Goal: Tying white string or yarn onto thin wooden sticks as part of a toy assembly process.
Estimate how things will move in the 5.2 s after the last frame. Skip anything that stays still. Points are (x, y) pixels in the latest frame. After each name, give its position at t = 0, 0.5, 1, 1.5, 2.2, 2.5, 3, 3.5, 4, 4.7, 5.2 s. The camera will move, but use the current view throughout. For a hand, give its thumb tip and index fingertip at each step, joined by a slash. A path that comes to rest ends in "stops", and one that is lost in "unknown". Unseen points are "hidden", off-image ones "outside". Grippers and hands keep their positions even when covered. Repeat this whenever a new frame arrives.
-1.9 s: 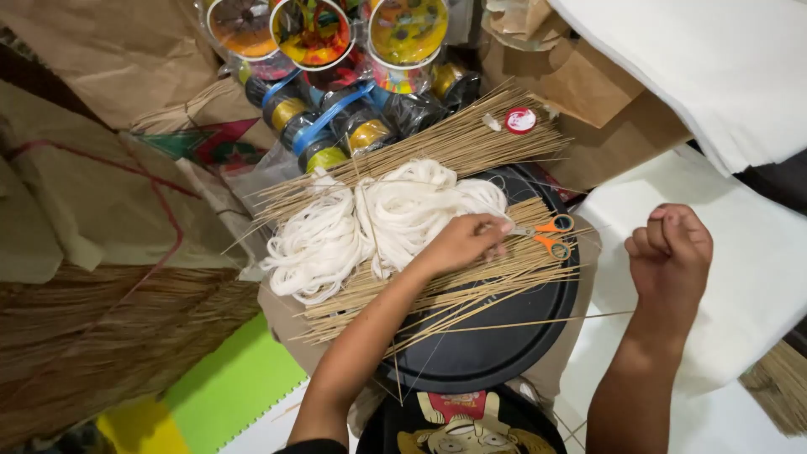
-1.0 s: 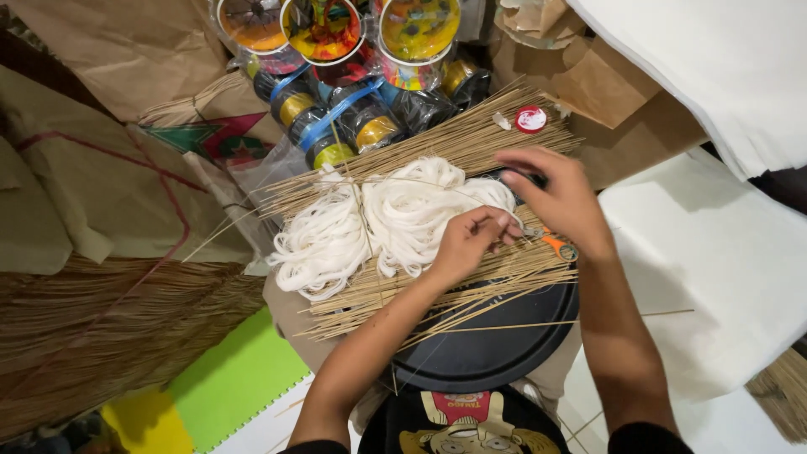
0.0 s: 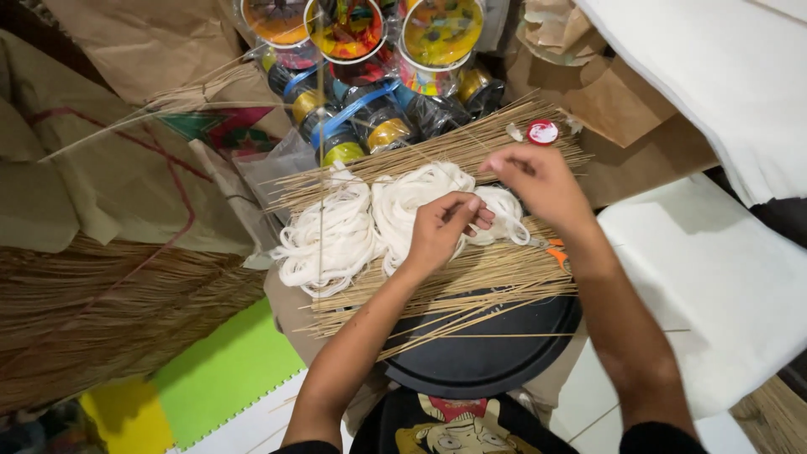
bamboo kite frame with string: (322, 120) (289, 155) (296, 163) (302, 178) (306, 179) (299, 187) (303, 189) (309, 185) (308, 193) stops
left hand: (477, 202)/(485, 206) (470, 187)/(480, 194) (469, 189)/(477, 194) (482, 205)/(480, 195) (486, 211)/(483, 199) (486, 208)/(481, 199) (486, 214)/(482, 203) (487, 222)/(485, 212) (484, 220)/(484, 213) (486, 220)/(485, 216) (494, 230)/(489, 216)
right hand: (484, 161)/(476, 159) (507, 199)/(500, 194) (497, 217)/(494, 212) (499, 214)/(498, 210) (499, 218)/(500, 212) (502, 220)/(501, 213) (501, 221)/(501, 215) (506, 220)/(505, 216) (505, 228)/(504, 223) (504, 231)/(504, 225) (503, 233)/(503, 230)

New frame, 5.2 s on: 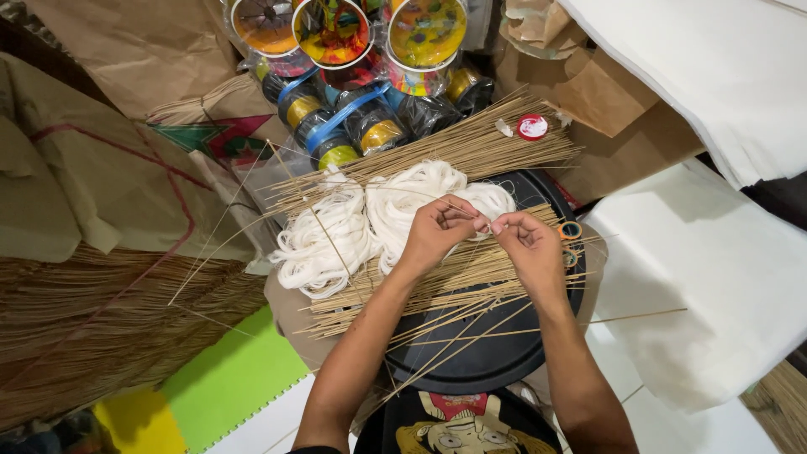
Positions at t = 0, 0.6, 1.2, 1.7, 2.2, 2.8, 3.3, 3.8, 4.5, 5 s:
bamboo kite frame with string: (304, 198) (309, 197) (299, 204) (303, 204) (301, 205) (304, 204) (305, 206) (299, 210) stops

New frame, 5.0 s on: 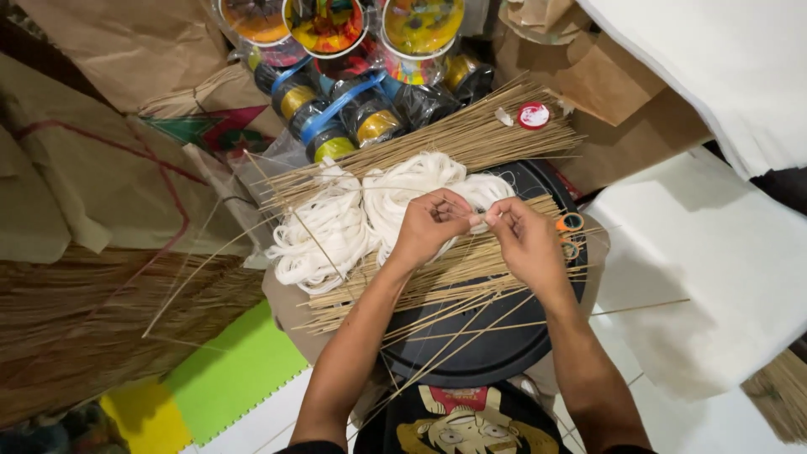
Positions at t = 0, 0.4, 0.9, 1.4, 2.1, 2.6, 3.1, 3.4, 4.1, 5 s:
bamboo kite frame with string: (288, 209) (280, 218) (286, 221) (281, 218) (270, 225) (271, 225) (272, 223) (273, 223) (278, 217) (271, 226)
right hand: (492, 218)/(490, 219) (484, 222)/(479, 224) (488, 212)/(486, 210) (491, 217)/(483, 212) (483, 219)/(479, 218) (479, 222)/(476, 220) (480, 220)/(473, 220) (485, 209)/(481, 207) (475, 229)/(469, 227) (484, 225)/(479, 226)

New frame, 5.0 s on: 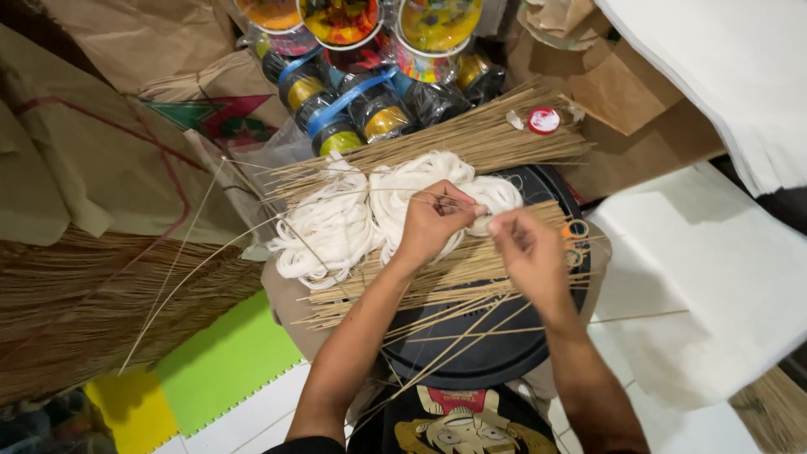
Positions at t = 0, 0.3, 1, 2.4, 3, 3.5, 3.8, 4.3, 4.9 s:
right hand: (494, 226)/(489, 226) (500, 212)/(497, 209) (493, 219)/(489, 219) (498, 206)/(493, 205) (491, 208)/(488, 211) (485, 213)/(479, 213) (493, 202)/(488, 207) (488, 209)/(482, 209) (486, 211)/(481, 211)

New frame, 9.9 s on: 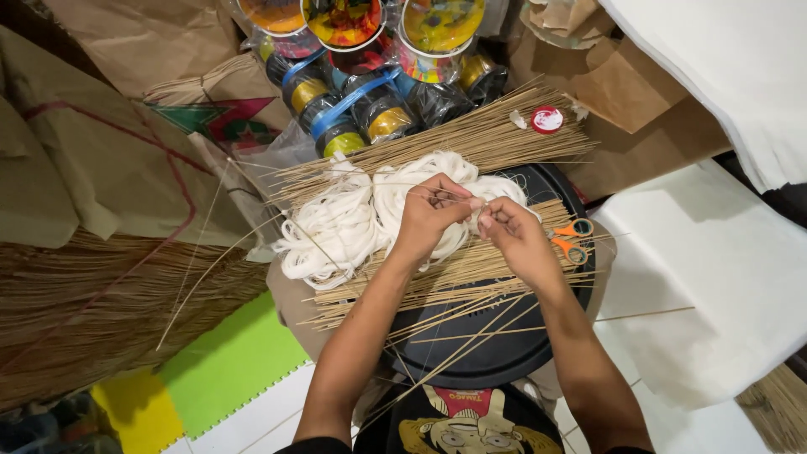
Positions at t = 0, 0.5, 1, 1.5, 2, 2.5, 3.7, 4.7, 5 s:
right hand: (483, 218)/(479, 216) (497, 206)/(490, 205) (497, 199)/(492, 196) (483, 222)/(479, 219) (493, 201)/(489, 198) (478, 217)/(473, 213) (483, 219)/(478, 218) (491, 214)/(487, 214) (488, 210)/(484, 210)

